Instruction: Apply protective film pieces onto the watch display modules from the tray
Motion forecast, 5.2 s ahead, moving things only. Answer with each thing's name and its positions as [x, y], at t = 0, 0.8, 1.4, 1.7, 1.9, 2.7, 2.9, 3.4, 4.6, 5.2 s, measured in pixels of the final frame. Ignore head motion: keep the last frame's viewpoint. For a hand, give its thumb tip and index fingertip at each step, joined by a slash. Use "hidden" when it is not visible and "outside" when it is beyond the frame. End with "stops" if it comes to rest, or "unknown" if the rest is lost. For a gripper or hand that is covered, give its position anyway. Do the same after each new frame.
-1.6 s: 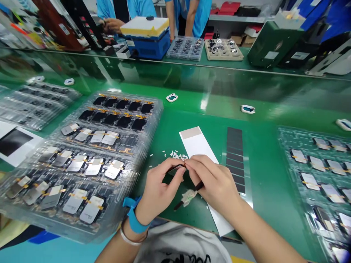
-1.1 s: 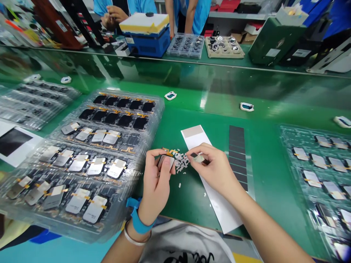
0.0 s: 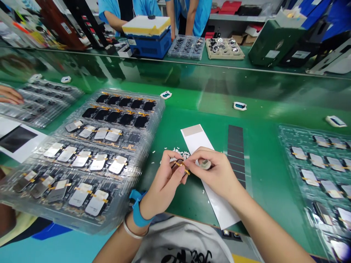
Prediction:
black tweezers with taped handle: [205, 164] [213, 144] [226, 129] [221, 120] [220, 119] [224, 119] [224, 120] [269, 169] [258, 178] [261, 178]
watch display module: [179, 167] [179, 167] [190, 166] [205, 164] [206, 163] [205, 162] [205, 162] [199, 159] [199, 162] [200, 163]
white film backing sheet: [211, 183] [211, 183] [211, 183] [213, 176] [214, 175] [213, 175] [214, 175] [208, 181] stops
small gray film piece: hidden hidden hidden hidden hidden [199, 130] [201, 130] [214, 154] [204, 158] [204, 158]
left hand: [183, 164]/[182, 162] [186, 166]/[181, 163] [194, 168]/[194, 166] [207, 168]/[209, 162] [206, 167]/[209, 161] [205, 166]/[207, 163] [205, 166]/[207, 164] [201, 155]/[201, 157] [198, 154]/[203, 159] [200, 157]/[202, 161]
right hand: [186, 162]/[186, 167] [204, 142]/[196, 156] [205, 129]/[212, 130] [203, 124]/[210, 124] [202, 123]/[208, 124] [207, 120]/[210, 123] [208, 122]/[211, 125] [239, 155]/[243, 158] [228, 165]/[236, 168] [230, 163]/[238, 168]

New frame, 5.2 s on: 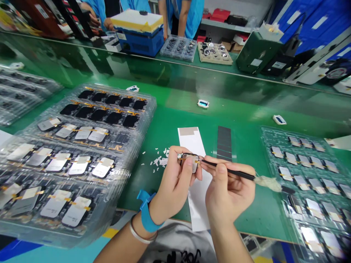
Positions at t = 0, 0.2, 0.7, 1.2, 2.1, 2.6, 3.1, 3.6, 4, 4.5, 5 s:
black tweezers with taped handle: [247, 176] [247, 177] [240, 175] [236, 168] [234, 171] [240, 186] [233, 218] [241, 183] [231, 168] stops
watch display module: [191, 163] [189, 162] [185, 162] [184, 163] [183, 162] [183, 163] [184, 164] [184, 163] [187, 164] stops
small gray film piece: [195, 159] [193, 159] [188, 159] [188, 159] [187, 159] [186, 159] [186, 161] [186, 160] [189, 160] stops
left hand: [191, 157]/[193, 161] [191, 160]/[192, 156] [193, 164]/[190, 154] [193, 164]/[190, 156] [191, 164]/[189, 154] [190, 163]/[188, 155] [191, 164]/[188, 157] [190, 164]/[188, 156] [194, 165]/[190, 156] [187, 157]/[190, 157] [186, 156]/[191, 156]
right hand: [220, 163]/[226, 167] [220, 165]/[227, 168] [211, 165]/[218, 169] [213, 162]/[218, 163] [208, 164]/[214, 164] [207, 172]/[216, 173] [196, 186]/[201, 188] [208, 171]/[214, 172] [211, 162]/[213, 164] stops

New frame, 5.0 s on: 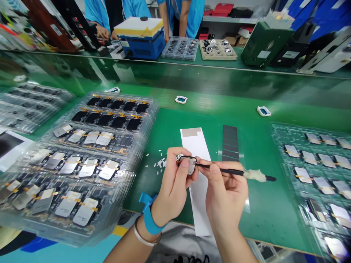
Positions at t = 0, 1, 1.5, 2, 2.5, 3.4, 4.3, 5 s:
black tweezers with taped handle: [236, 172] [233, 173] [234, 177] [284, 145] [244, 139] [237, 144] [230, 145] [213, 194]
watch display module: [188, 164] [183, 166] [174, 160] [181, 182] [118, 140] hidden [121, 144] [121, 144]
watch display module: [79, 116] [79, 116] [79, 116] [79, 116] [79, 116] [79, 116] hidden [179, 168]
left hand: [187, 158]/[192, 158] [189, 159]/[185, 161] [185, 150]/[178, 154] [180, 186]/[180, 186] [127, 134]/[123, 136] [152, 155]/[153, 134] [86, 110]/[80, 109] [182, 172]/[187, 174]
right hand: [211, 164]/[215, 165] [209, 166]/[214, 167] [208, 169]/[213, 171] [238, 139]/[244, 142] [210, 138]/[212, 140] [205, 145]/[203, 148] [203, 147]/[201, 149] [195, 167]/[193, 165]

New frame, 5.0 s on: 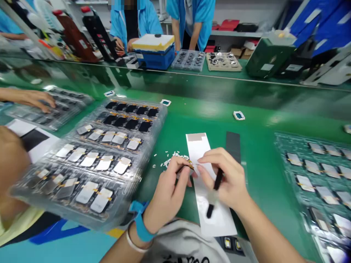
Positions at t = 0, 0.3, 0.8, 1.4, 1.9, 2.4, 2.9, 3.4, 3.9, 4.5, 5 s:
black tweezers with taped handle: [216, 190] [196, 185] [191, 186] [196, 161] [215, 156] [213, 170] [215, 170] [232, 137] [225, 129] [228, 132] [248, 182]
watch display module: [185, 168] [182, 163] [181, 166] [169, 162] [182, 170] [182, 168] [183, 169] [195, 170] [209, 178] [207, 174] [196, 171]
small gray film piece: hidden hidden hidden hidden hidden hidden hidden hidden [203, 138] [204, 142] [200, 167]
left hand: [188, 170]/[192, 173] [185, 161]/[189, 162] [185, 163]/[189, 164] [171, 156]/[170, 158] [188, 170]/[185, 170] [184, 167]/[185, 166] [186, 167]/[186, 166] [197, 171]/[199, 170] [209, 182]/[213, 176] [207, 176]/[211, 174] [192, 163]/[196, 165]
right hand: [199, 167]/[198, 164] [193, 164]/[189, 160] [194, 163]/[187, 162] [190, 161]/[188, 161] [189, 165]/[191, 173] [188, 166]/[188, 168] [189, 166]/[189, 170] [223, 132]/[212, 144] [209, 130]/[212, 133] [212, 134]/[215, 137] [221, 173]/[226, 175]

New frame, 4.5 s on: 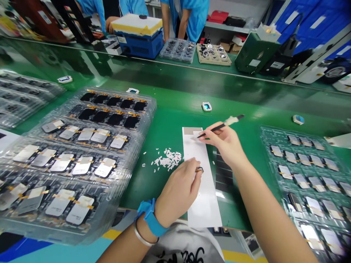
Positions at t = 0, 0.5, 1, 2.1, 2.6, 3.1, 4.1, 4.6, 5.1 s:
black tweezers with taped handle: [221, 126] [242, 177] [239, 179] [238, 179] [239, 172] [225, 128] [228, 132] [209, 178] [191, 178]
watch display module: [199, 169] [189, 168] [190, 168] [188, 168] [183, 167] [130, 229] [82, 133] [70, 110] [70, 110]
watch display module: [100, 115] [100, 115] [100, 115] [100, 115] [100, 115] [100, 115] [145, 149] [174, 170] [171, 162]
small gray film piece: [196, 137] [194, 165] [192, 164] [190, 164] [184, 165] hidden hidden hidden hidden
left hand: [200, 172]/[203, 169] [185, 161]/[189, 162] [185, 163]/[189, 164] [186, 162]/[188, 164] [191, 161]/[182, 163] [150, 201]/[157, 201] [91, 106]/[86, 107] [179, 173]/[182, 176] [180, 158]/[181, 160]
right hand: [206, 129]/[208, 132] [215, 169]/[221, 172] [214, 170]/[221, 173] [213, 170]/[221, 172] [218, 166]/[223, 167] [204, 126]/[208, 128] [206, 131]/[208, 133] [193, 159]/[192, 157] [187, 159]/[179, 157]

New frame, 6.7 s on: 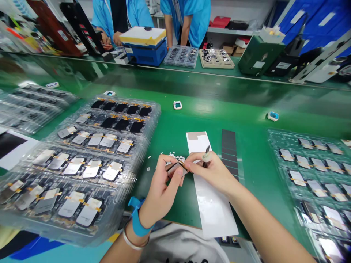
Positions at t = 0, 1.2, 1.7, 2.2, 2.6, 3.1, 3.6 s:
black tweezers with taped handle: [206, 157] [199, 170] [199, 170] [233, 129] [220, 130] [220, 130] [224, 131]
watch display module: [175, 169] [176, 169] [178, 169] [187, 172] [200, 178] [205, 181] [198, 173]
left hand: [180, 167]/[176, 168] [184, 169]/[179, 165] [183, 168]/[179, 164] [185, 168]/[186, 172] [200, 179]/[204, 182] [206, 183]/[211, 181] [198, 174]/[201, 176]
right hand: [182, 163]/[182, 173] [182, 165]/[184, 170] [182, 166]/[183, 170] [223, 125]/[212, 137] [203, 131]/[207, 133] [203, 131]/[208, 132] [205, 133]/[211, 133]

